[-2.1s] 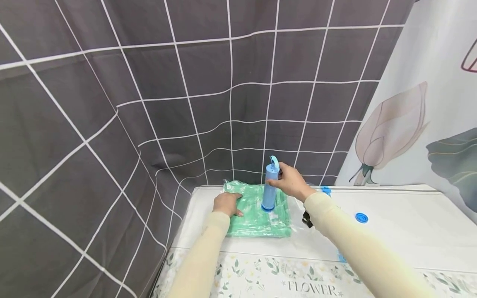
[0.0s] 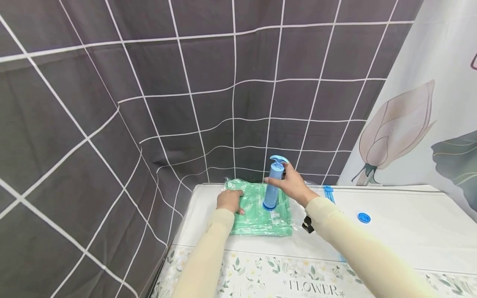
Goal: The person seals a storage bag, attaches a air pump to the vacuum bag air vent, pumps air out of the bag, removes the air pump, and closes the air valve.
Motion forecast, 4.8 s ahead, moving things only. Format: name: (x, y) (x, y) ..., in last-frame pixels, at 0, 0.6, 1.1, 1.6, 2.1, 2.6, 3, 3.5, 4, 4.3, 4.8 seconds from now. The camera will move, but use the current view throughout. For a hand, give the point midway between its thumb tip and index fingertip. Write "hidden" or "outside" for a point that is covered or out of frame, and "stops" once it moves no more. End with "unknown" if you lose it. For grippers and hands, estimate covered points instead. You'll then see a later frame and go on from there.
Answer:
blue hand air pump: (274, 185) (273, 184) (274, 184) (272, 184) (274, 181) (341, 171) (393, 206) (385, 217) (386, 218) (387, 218) (391, 219)
round blue valve cap: (364, 218) (364, 218) (364, 218) (364, 218) (364, 218) (364, 218) (364, 218) (364, 218) (364, 218) (364, 218) (337, 211)
right hand: (277, 169) (276, 170) (279, 170) (275, 174) (279, 175) (344, 164) (396, 200) (391, 213) (388, 206) (373, 206) (365, 218)

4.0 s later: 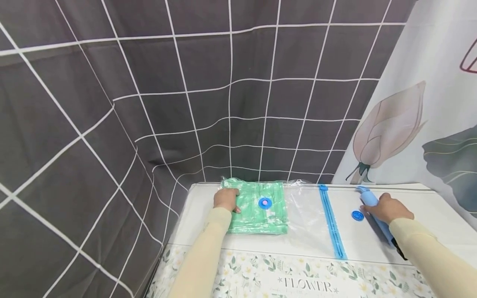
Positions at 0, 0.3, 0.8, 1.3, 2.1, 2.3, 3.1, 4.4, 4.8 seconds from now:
round blue valve cap: (358, 215) (358, 215) (332, 208) (308, 202) (263, 203) stops
right hand: (381, 204) (366, 204) (359, 216) (309, 202) (263, 203) stops

